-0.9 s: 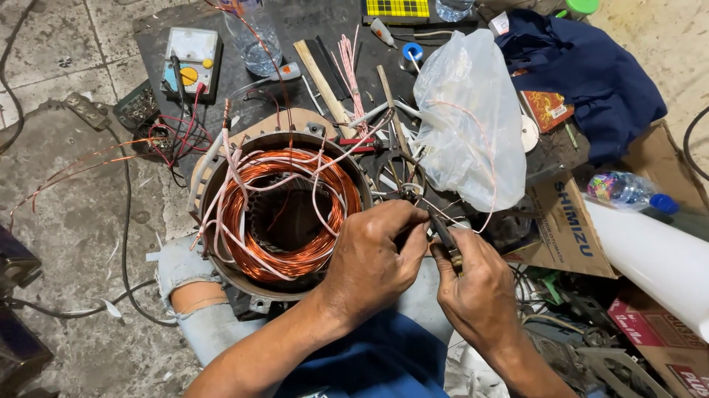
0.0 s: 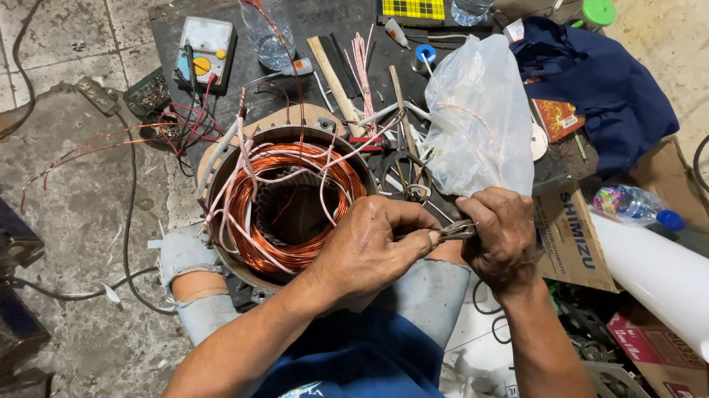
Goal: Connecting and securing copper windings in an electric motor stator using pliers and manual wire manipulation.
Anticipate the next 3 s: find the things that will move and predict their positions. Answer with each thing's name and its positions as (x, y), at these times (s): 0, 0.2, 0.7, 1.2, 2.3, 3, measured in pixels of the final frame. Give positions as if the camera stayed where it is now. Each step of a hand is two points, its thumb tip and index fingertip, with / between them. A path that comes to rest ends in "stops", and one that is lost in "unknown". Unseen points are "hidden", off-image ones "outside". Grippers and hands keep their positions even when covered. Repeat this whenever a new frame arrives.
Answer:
pliers with yellow-black handles: (466, 229) (465, 231) (465, 231) (464, 238) (466, 246) (521, 231)
short dark wire with bare ends: (436, 233) (440, 234) (441, 236) (448, 238) (449, 230) (459, 232)
left hand: (433, 234)/(444, 235) (433, 233)/(444, 237) (433, 236)/(446, 241) (439, 238)/(450, 237) (443, 230)/(452, 221) (446, 236)/(456, 236)
right hand: (465, 211)/(456, 198) (462, 213)/(454, 207) (459, 214)/(454, 197) (447, 226)/(453, 221) (444, 247)/(450, 232) (489, 239)/(472, 230)

